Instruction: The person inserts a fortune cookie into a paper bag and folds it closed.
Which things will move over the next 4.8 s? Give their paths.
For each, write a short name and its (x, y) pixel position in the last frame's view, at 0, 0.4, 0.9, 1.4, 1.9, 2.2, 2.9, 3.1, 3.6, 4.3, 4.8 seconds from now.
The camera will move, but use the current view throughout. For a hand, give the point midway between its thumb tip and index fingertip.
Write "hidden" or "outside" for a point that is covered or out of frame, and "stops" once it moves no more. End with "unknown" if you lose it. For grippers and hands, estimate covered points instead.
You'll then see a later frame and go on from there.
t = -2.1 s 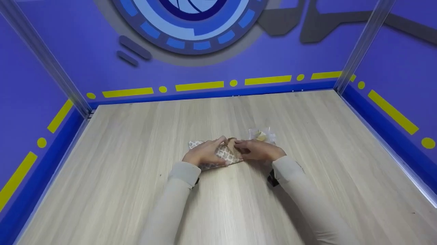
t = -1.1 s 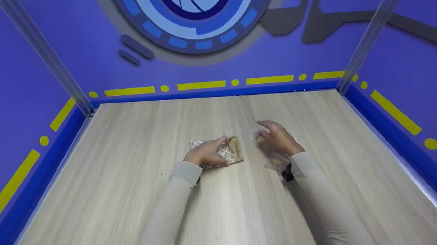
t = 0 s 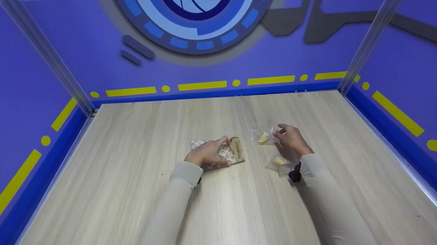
wrapped fortune cookie: (263, 137) (264, 137) (264, 136) (265, 136) (265, 136) (265, 136) (264, 135) (264, 135) (260, 135) (256, 139) (253, 142)
right hand: (278, 132) (279, 136) (279, 137) (280, 137) (279, 136) (280, 135) (279, 134) (278, 133) (275, 133) (269, 136) (265, 139)

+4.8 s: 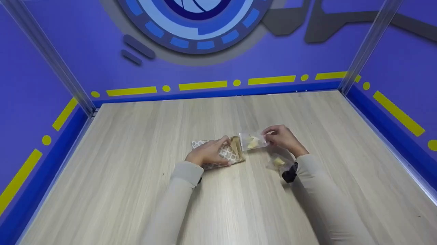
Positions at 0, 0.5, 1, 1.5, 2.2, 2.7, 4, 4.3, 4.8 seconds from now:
wrapped fortune cookie: (253, 142) (250, 145) (246, 147) (242, 148) (239, 148) (237, 148) (235, 148) hidden hidden
right hand: (266, 139) (262, 141) (258, 143) (254, 145) (250, 146) (247, 147) (241, 149) stops

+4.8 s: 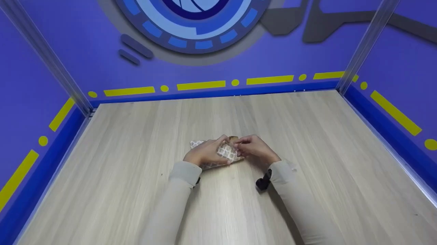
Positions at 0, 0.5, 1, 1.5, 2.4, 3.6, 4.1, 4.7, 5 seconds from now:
right hand: (237, 147) (242, 136) (240, 136) (239, 135) (234, 134) (262, 139) (273, 152) (279, 160) (282, 164)

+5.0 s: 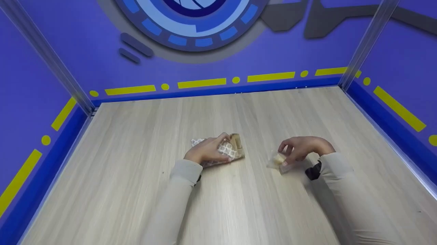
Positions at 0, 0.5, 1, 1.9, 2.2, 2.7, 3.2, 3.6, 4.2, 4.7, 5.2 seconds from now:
wrapped fortune cookie: (279, 161) (276, 159) (272, 154) (271, 147) (269, 145) (268, 141) (263, 137) (256, 136) (247, 139) (242, 141) (238, 142)
right hand: (283, 161) (279, 160) (274, 156) (274, 147) (275, 144) (274, 138) (272, 134) (266, 134) (258, 136) (253, 138) (248, 140)

